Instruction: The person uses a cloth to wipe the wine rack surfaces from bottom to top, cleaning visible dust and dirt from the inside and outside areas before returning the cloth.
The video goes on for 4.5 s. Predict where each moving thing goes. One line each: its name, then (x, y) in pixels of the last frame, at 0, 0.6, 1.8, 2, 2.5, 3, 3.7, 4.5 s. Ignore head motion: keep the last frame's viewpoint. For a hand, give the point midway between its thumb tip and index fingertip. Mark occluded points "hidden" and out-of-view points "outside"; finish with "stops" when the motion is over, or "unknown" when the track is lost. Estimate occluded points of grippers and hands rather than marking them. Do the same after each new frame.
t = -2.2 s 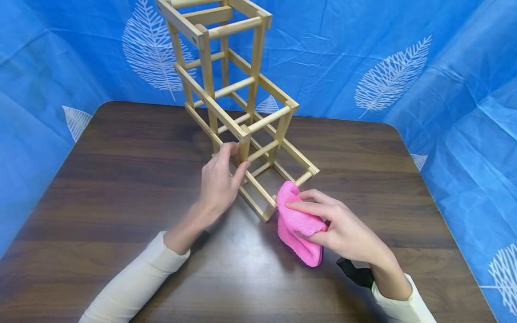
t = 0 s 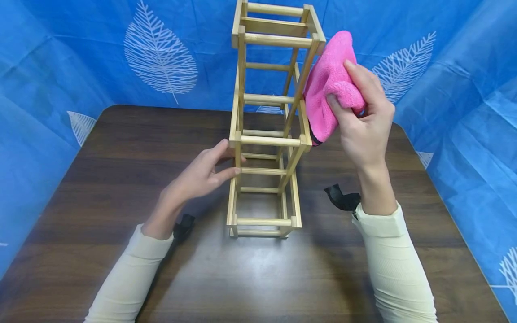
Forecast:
pink cloth with black trim: (331, 88) (320, 81) (314, 116) (315, 120) (339, 129) (316, 130) (317, 143) (315, 158)
left hand: (242, 162) (243, 161) (236, 130) stops
right hand: (340, 77) (320, 81) (322, 113) (322, 121) (352, 126) (322, 126) (325, 141) (317, 164)

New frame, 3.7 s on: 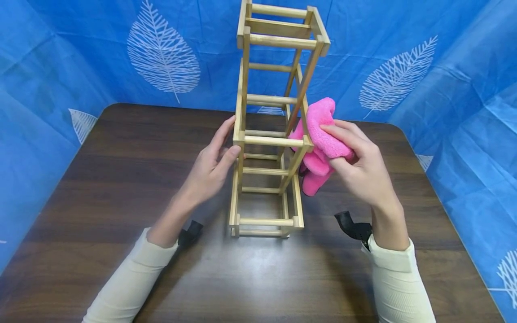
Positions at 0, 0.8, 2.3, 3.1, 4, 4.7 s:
pink cloth with black trim: (319, 144) (317, 158) (311, 194) (283, 186) (264, 189) (271, 193)
right hand: (328, 142) (319, 165) (313, 195) (283, 207) (247, 215) (245, 231)

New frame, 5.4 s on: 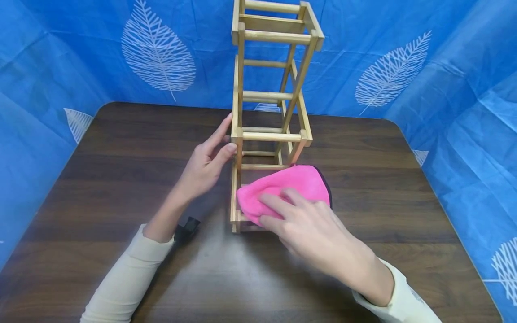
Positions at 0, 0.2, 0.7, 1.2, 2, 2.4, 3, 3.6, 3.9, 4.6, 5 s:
pink cloth with black trim: (284, 193) (290, 195) (311, 188) (306, 191) (299, 198) (297, 197) (303, 195) (301, 164) (301, 153) (300, 139) (299, 145)
left hand: (236, 129) (235, 129) (235, 129) (231, 126) (229, 125) (227, 124) stops
right hand: (269, 225) (280, 225) (317, 209) (306, 198) (300, 190) (299, 190) (305, 178) (303, 143) (303, 132) (304, 116) (301, 125)

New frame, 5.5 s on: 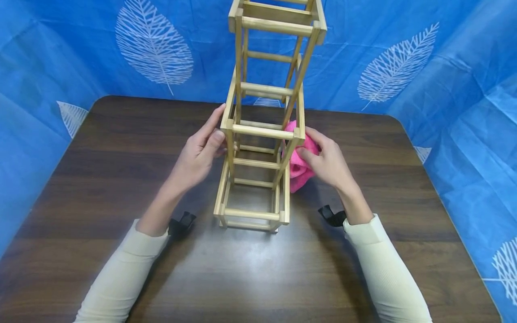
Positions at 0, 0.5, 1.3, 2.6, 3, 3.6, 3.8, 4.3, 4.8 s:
wooden wine rack: (264, 110) (261, 110) (260, 111) (264, 111) (263, 111) (273, 114) (280, 110) (281, 110) (291, 108)
pink cloth with black trim: (300, 156) (298, 172) (298, 194) (292, 223) (297, 215) (305, 210) (308, 210) (313, 208) (320, 202)
left hand: (225, 115) (221, 114) (219, 115) (221, 167) (219, 171) (222, 160) (221, 147) (238, 175) (234, 175)
right hand: (300, 139) (298, 153) (299, 181) (292, 221) (302, 211) (310, 203) (314, 203) (321, 201) (330, 193)

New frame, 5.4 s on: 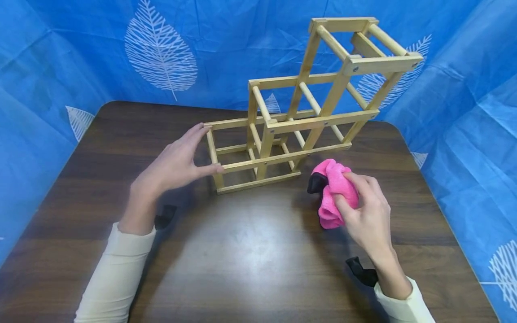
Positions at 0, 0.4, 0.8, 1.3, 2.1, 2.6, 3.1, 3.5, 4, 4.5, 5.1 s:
pink cloth with black trim: (334, 192) (318, 188) (302, 187) (299, 194) (279, 200) (267, 201) (242, 201) (233, 194) (249, 195) (264, 198) (292, 188)
right hand: (344, 185) (324, 177) (305, 171) (298, 175) (268, 182) (255, 187) (229, 186) (220, 181) (237, 181) (260, 184) (300, 173)

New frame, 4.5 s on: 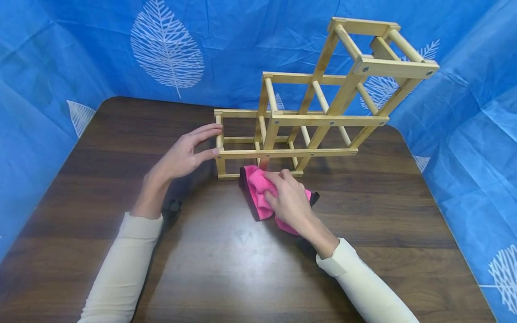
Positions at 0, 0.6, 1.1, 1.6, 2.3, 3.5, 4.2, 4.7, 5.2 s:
pink cloth with black trim: (271, 197) (301, 188) (334, 148) (316, 124) (303, 123) (298, 144) (287, 156) (322, 154) (377, 140)
right hand: (268, 183) (309, 173) (357, 145) (322, 121) (279, 132) (274, 146) (274, 161) (319, 156) (383, 143)

